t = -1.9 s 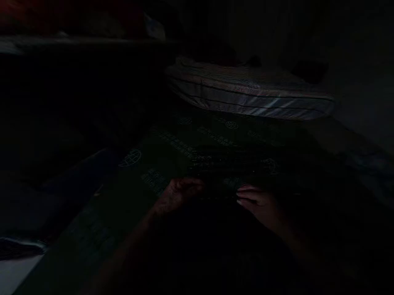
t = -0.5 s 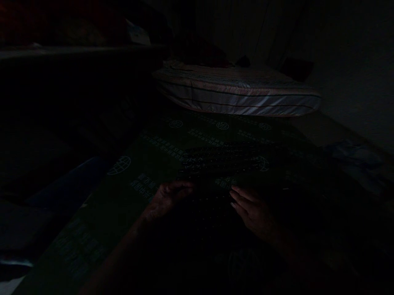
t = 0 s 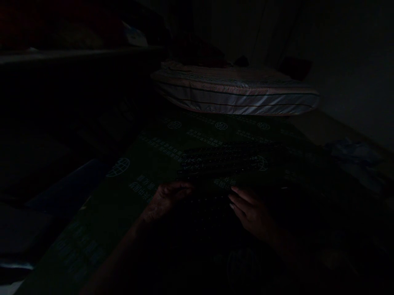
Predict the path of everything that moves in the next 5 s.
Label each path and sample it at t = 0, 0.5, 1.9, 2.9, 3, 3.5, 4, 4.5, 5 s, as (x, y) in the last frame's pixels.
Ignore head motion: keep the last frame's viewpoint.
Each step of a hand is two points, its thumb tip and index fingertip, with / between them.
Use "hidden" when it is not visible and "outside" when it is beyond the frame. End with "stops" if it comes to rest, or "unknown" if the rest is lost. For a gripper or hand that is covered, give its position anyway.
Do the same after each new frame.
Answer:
right hand: (234, 206)/(227, 199) (232, 207)/(227, 199) (248, 190)/(242, 186) (246, 190)/(240, 187) (246, 191)/(240, 188) (233, 149)/(229, 151) (225, 144)/(222, 144) (225, 145)/(223, 147) (227, 146)/(225, 148)

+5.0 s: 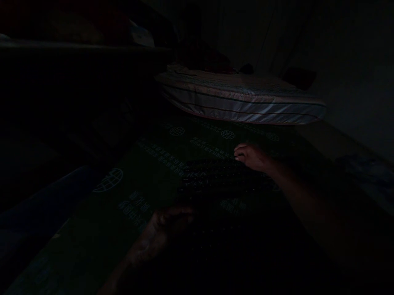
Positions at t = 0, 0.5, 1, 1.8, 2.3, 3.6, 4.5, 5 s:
small black keycap: (236, 157) (252, 214) (247, 220) (248, 224) hidden hidden hidden hidden
right hand: (237, 159)/(234, 161) (256, 220)/(250, 224) (251, 226)/(247, 232) (249, 225)/(248, 234) (250, 236)/(244, 225) (252, 240)/(245, 226) (258, 227)/(248, 215) (250, 235)/(245, 224)

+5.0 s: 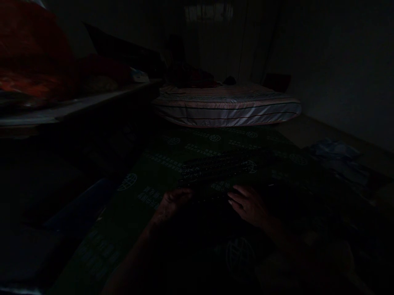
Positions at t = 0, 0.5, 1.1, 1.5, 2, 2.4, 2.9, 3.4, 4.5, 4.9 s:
right hand: (232, 202)/(228, 196) (228, 207)/(224, 198) (227, 215)/(220, 200) (228, 218)/(218, 202) (222, 220)/(214, 202) (235, 203)/(233, 194) (239, 196)/(234, 192) (237, 197)/(233, 193) stops

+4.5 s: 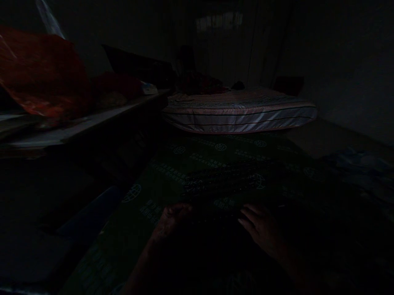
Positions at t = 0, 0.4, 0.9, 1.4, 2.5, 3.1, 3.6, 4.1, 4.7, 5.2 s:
small black keycap: hidden hidden hidden hidden hidden hidden (228, 164) (228, 163) (242, 209) (242, 214)
right hand: (241, 219)/(240, 213) (242, 220)/(240, 214) (242, 218)/(240, 214) (239, 195)/(236, 190) (229, 168)/(228, 167) (229, 165)/(227, 165) (227, 165)/(225, 164) (227, 163)/(226, 165) (243, 212)/(239, 210) (244, 218)/(240, 217)

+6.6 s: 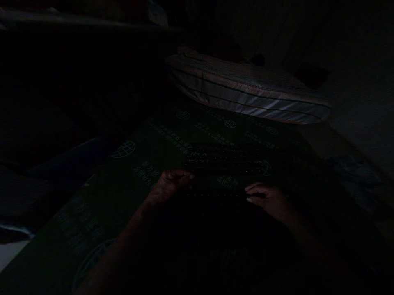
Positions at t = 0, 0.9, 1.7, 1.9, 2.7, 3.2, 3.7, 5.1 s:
right hand: (248, 198)/(247, 196) (246, 199)/(244, 199) (246, 207)/(242, 197) (245, 208)/(242, 197) (247, 203)/(241, 196) (249, 203)/(242, 197) (247, 196)/(243, 198) (248, 200)/(242, 198)

